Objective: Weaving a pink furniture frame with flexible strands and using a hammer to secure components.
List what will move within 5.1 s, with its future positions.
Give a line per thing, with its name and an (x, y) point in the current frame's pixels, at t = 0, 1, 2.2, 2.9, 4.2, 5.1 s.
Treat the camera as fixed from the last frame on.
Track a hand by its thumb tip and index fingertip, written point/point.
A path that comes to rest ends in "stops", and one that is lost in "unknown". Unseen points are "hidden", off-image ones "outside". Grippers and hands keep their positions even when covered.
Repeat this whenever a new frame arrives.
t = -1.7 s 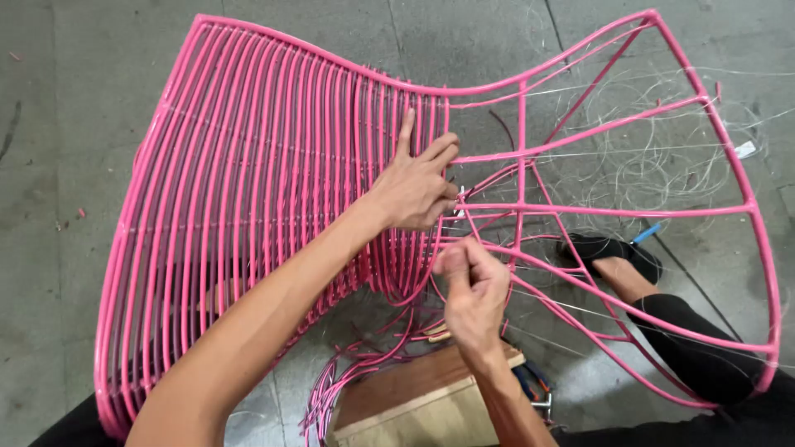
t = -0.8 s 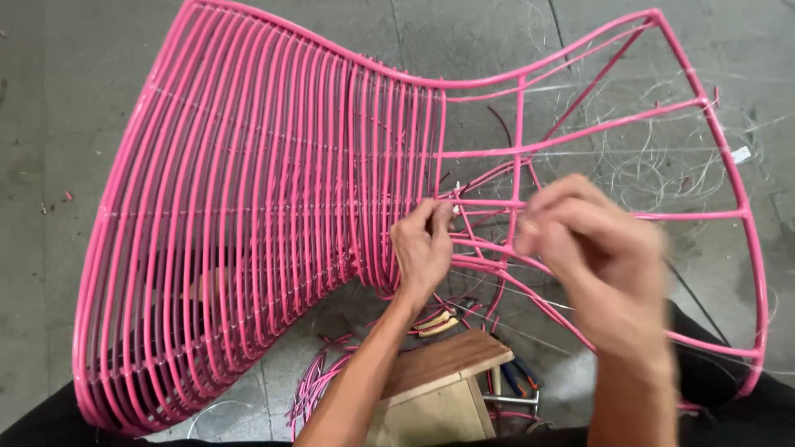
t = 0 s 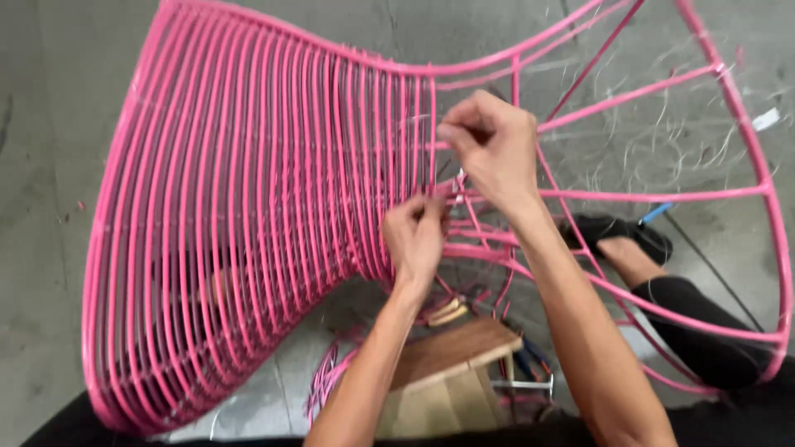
clear nylon binding line: (440, 159) (440, 214) (465, 264) (462, 254) (482, 192) (482, 176)
left hand: (436, 197)/(444, 215) (422, 184)/(429, 195) (440, 239)/(458, 221) (438, 196)/(438, 178) (456, 155)/(464, 153) (465, 163)/(465, 158)
right hand: (442, 128)/(451, 124) (454, 212)/(445, 224) (491, 285)/(475, 312) (499, 277)/(480, 307) (492, 269)/(480, 252) (465, 220)/(493, 195)

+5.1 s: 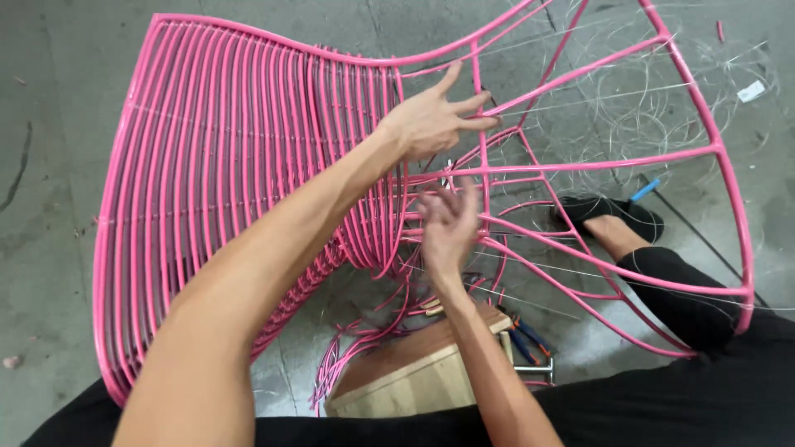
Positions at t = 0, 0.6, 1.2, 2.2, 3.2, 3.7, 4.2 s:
clear nylon binding line: (450, 159) (449, 170) (438, 144) (558, 274) (460, 231) (444, 237) (643, 205)
left hand: (434, 149)/(434, 145) (435, 151)/(433, 156) (452, 110)/(458, 109) (429, 165)/(438, 161) (438, 186)/(440, 178) (427, 180)/(425, 167) (435, 185)/(433, 176)
right hand: (435, 201)/(460, 175) (431, 220)/(437, 194) (413, 185)/(412, 162) (643, 357)/(622, 331) (470, 260)/(473, 262) (450, 260)/(443, 286) outside/(793, 217)

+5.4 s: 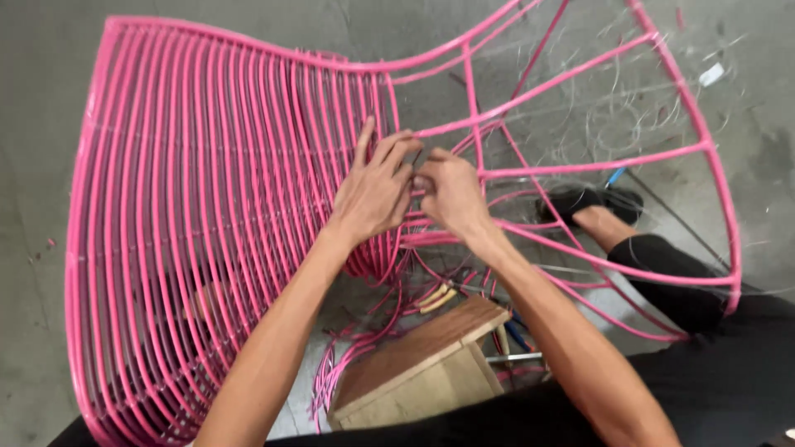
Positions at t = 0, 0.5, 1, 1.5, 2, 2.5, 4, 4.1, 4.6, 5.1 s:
clear nylon binding line: (416, 176) (410, 140) (467, 147) (566, 109) (586, 93) (557, 181) (541, 171) (541, 180) (499, 182) (519, 199)
left hand: (405, 189)/(413, 164) (381, 164)/(384, 148) (427, 183)/(425, 180) (420, 144)/(424, 145) (484, 48)/(477, 47) (616, 148)/(636, 131) (466, 187)/(487, 168) (464, 185)/(484, 170) (475, 172)/(484, 162) (488, 186)/(498, 180)
right hand: (425, 188)/(419, 181) (432, 124)/(423, 121) (496, 128)/(519, 130) (689, 99)/(705, 91) (693, 116)/(696, 113) (504, 202)/(490, 206) (652, 140)/(631, 130) (647, 160)/(631, 153) (522, 177)/(520, 166) (551, 195)/(540, 195)

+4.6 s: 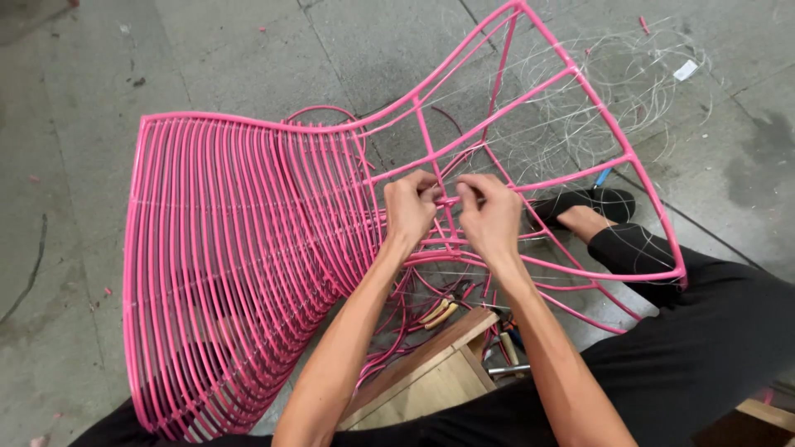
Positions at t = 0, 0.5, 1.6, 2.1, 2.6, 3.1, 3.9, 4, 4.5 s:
clear nylon binding line: (450, 192) (471, 206) (451, 216) (461, 239) (475, 239) (468, 192) (443, 219) (445, 204) (424, 193)
left hand: (432, 187)/(438, 178) (444, 198)/(451, 192) (444, 215)/(445, 210) (447, 244)/(448, 258) (470, 263)/(466, 271) (427, 205)/(435, 187) (414, 200)/(423, 193) (409, 207)/(416, 198) (374, 189)/(393, 165)
right hand: (463, 186)/(461, 177) (498, 198)/(489, 200) (446, 195)/(449, 195) (482, 220)/(476, 214) (486, 207)/(477, 207) (493, 197)/(503, 195) (461, 232)/(470, 223) (463, 214)/(474, 204) (458, 207)/(463, 202)

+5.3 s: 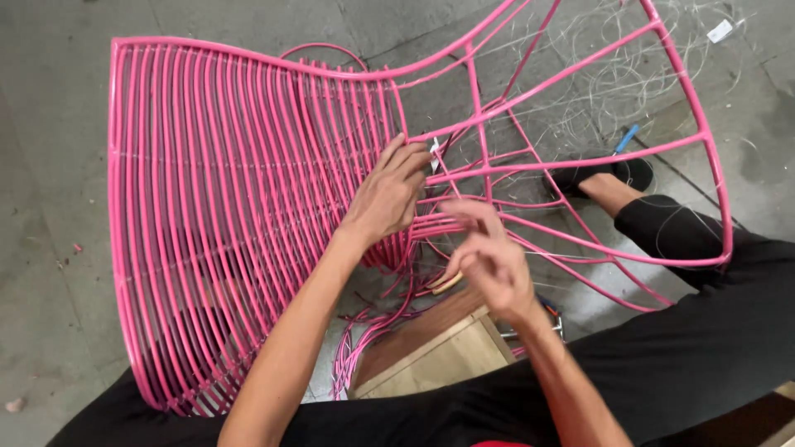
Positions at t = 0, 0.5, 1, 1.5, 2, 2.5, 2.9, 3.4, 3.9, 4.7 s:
clear nylon binding line: (452, 192) (450, 229) (615, 199) (491, 179) (502, 233) (474, 225) (469, 181) (453, 170) (464, 195) (535, 166)
left hand: (417, 186)/(426, 170) (417, 197)/(425, 174) (474, 180)/(466, 188) (479, 177)/(469, 179) (485, 225)/(495, 197) (425, 163)/(431, 154) (426, 162)/(421, 153) (436, 149)/(436, 151) (464, 182)/(463, 180) (491, 158)/(490, 157)
right hand: (444, 268)/(441, 278) (461, 257)/(458, 281) outside/(782, 194) (491, 184)/(487, 163) (512, 249)/(515, 251) (514, 270)/(514, 236) (509, 181)/(499, 172) (472, 183)/(471, 178) (499, 195)/(497, 207) (621, 153)/(609, 166)

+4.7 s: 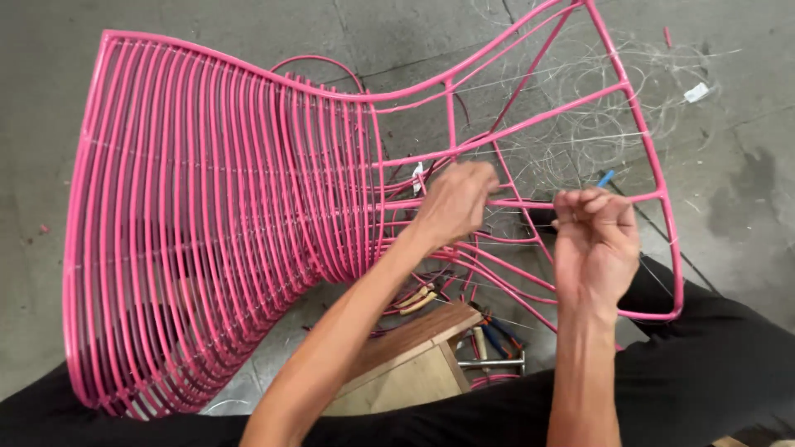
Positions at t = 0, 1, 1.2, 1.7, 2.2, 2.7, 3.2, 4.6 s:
clear nylon binding line: (528, 196) (457, 180) (459, 179) (512, 208) (529, 199) (494, 203) (469, 222) (470, 229)
left hand: (487, 182)/(486, 181) (448, 180)/(457, 179) (448, 180)/(452, 181) (472, 203)/(478, 172) (517, 191)/(514, 175) (431, 190)/(430, 191) (459, 221)/(460, 226) (460, 222)/(464, 204)
right hand: (611, 196)/(598, 207) (462, 186)/(459, 163) (468, 177)/(471, 172) (562, 200)/(567, 203) (567, 199)/(571, 201) (572, 197)/(564, 193) (483, 208)/(496, 180) (484, 242)/(481, 236)

